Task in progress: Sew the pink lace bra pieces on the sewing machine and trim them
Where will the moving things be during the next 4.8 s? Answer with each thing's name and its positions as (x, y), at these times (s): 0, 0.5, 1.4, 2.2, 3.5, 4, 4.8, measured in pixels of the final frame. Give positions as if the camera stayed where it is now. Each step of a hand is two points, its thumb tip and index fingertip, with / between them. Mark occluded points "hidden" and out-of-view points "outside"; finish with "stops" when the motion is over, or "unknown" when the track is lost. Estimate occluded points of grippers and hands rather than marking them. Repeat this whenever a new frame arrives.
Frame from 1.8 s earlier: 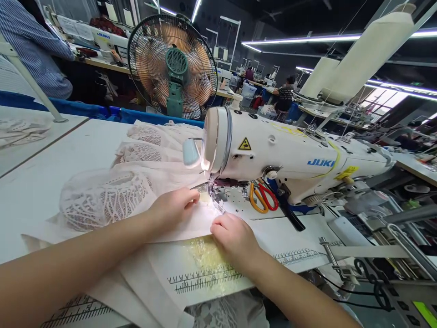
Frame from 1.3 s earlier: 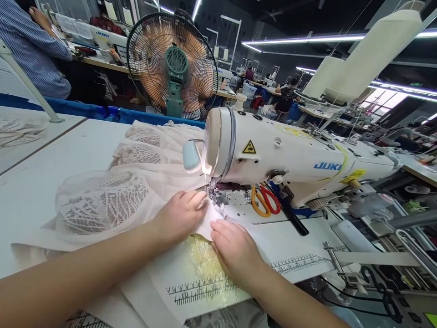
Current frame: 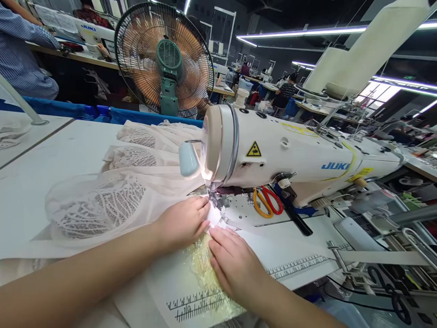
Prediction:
pink lace bra: (113, 220) (114, 220) (113, 217) (120, 204) (103, 239) (127, 215) (120, 222)
left hand: (206, 220)/(209, 207) (195, 232)/(206, 231) (185, 222)/(205, 222) (185, 200)/(200, 203) (103, 189)/(102, 202) (197, 179)/(194, 183) (196, 241)/(201, 225)
right hand: (215, 257)/(205, 246) (210, 255)/(202, 238) (225, 249)/(215, 248) (220, 258)/(210, 259) (225, 236)/(215, 238) (187, 255)/(184, 242) (204, 289)/(202, 258)

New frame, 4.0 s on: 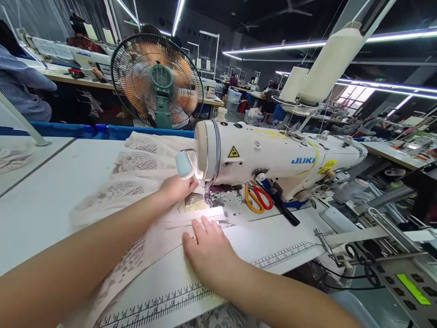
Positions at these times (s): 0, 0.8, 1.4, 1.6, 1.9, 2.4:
left hand: (194, 183)/(191, 187) (195, 236)/(200, 224) (200, 220)/(204, 210) (201, 220)/(203, 210) (202, 221)/(202, 211) (201, 224)/(205, 212)
right hand: (189, 250)/(185, 239) (204, 276)/(202, 251) (202, 266)/(201, 240) (203, 265)/(202, 239) (203, 265)/(202, 238) (206, 256)/(205, 234)

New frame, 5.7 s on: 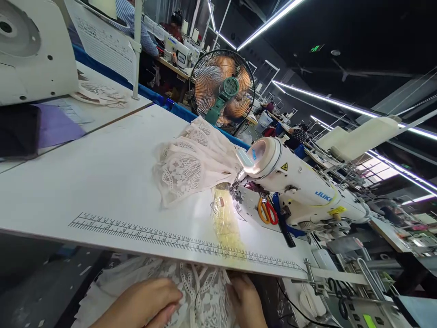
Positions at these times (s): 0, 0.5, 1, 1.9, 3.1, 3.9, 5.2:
pink lace bra: (198, 293) (240, 272) (173, 181) (179, 177) (181, 171) (183, 171) (191, 168)
right hand: (231, 288)/(224, 289) (280, 260)/(268, 245) (230, 201)/(224, 203) (237, 233)/(232, 222) (236, 226)/(230, 218) (228, 219)/(224, 209) (232, 221)/(227, 216)

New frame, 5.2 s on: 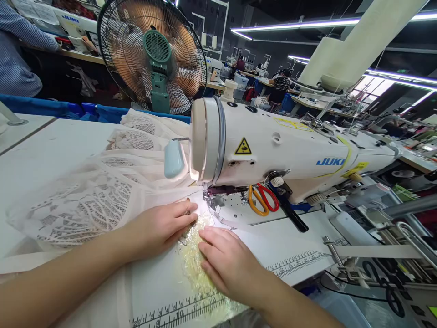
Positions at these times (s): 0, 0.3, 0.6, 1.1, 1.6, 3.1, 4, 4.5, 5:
pink lace bra: (92, 219) (90, 222) (85, 223) (71, 228) (22, 268) (98, 238) (87, 242) (92, 239) (100, 226)
left hand: (188, 223)/(199, 221) (188, 225)/(199, 221) (187, 223)/(199, 221) (188, 211)/(192, 213) (142, 235)/(159, 222) (196, 181)/(195, 184) (190, 220)/(196, 207) (196, 220)/(197, 209) (195, 219)/(198, 209)
right hand: (204, 261)/(197, 252) (204, 261)/(196, 252) (204, 262)/(195, 251) (204, 263)/(192, 253) outside (187, 245)/(182, 230) (208, 259)/(198, 244) (209, 256)/(200, 242) (208, 255)/(201, 240)

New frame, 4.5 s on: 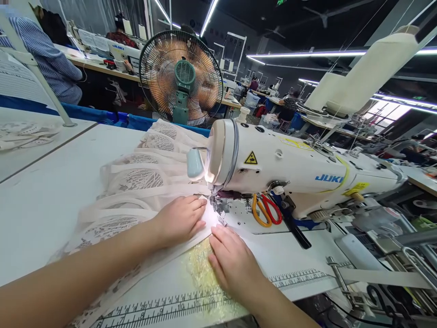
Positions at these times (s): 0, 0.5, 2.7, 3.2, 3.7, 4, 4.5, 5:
pink lace bra: (130, 217) (130, 211) (152, 156) stops
pink lace bra: hidden hidden hidden outside (105, 232) (110, 228) (110, 225) (112, 222)
left hand: (203, 221)/(205, 211) (203, 219)/(206, 211) outside/(122, 279) unknown

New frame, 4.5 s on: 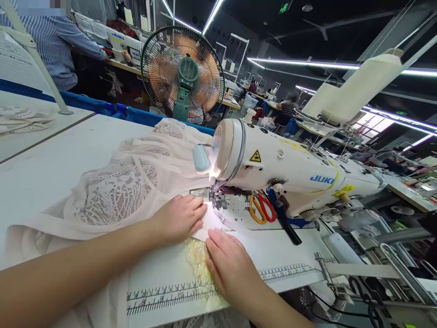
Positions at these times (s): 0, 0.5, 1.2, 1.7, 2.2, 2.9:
pink lace bra: (113, 214) (115, 212) (122, 205) (124, 202) (125, 201) (127, 198)
left hand: (199, 222)/(201, 214) (200, 224)/(202, 217) (204, 213)/(207, 208) (200, 209)/(203, 210) (195, 227)/(202, 225) (196, 219)/(201, 213)
right hand: (211, 260)/(203, 243) (204, 277)/(201, 253) (209, 262)/(205, 242) (199, 255)/(199, 233) (203, 255)/(199, 234) (211, 251)/(204, 236)

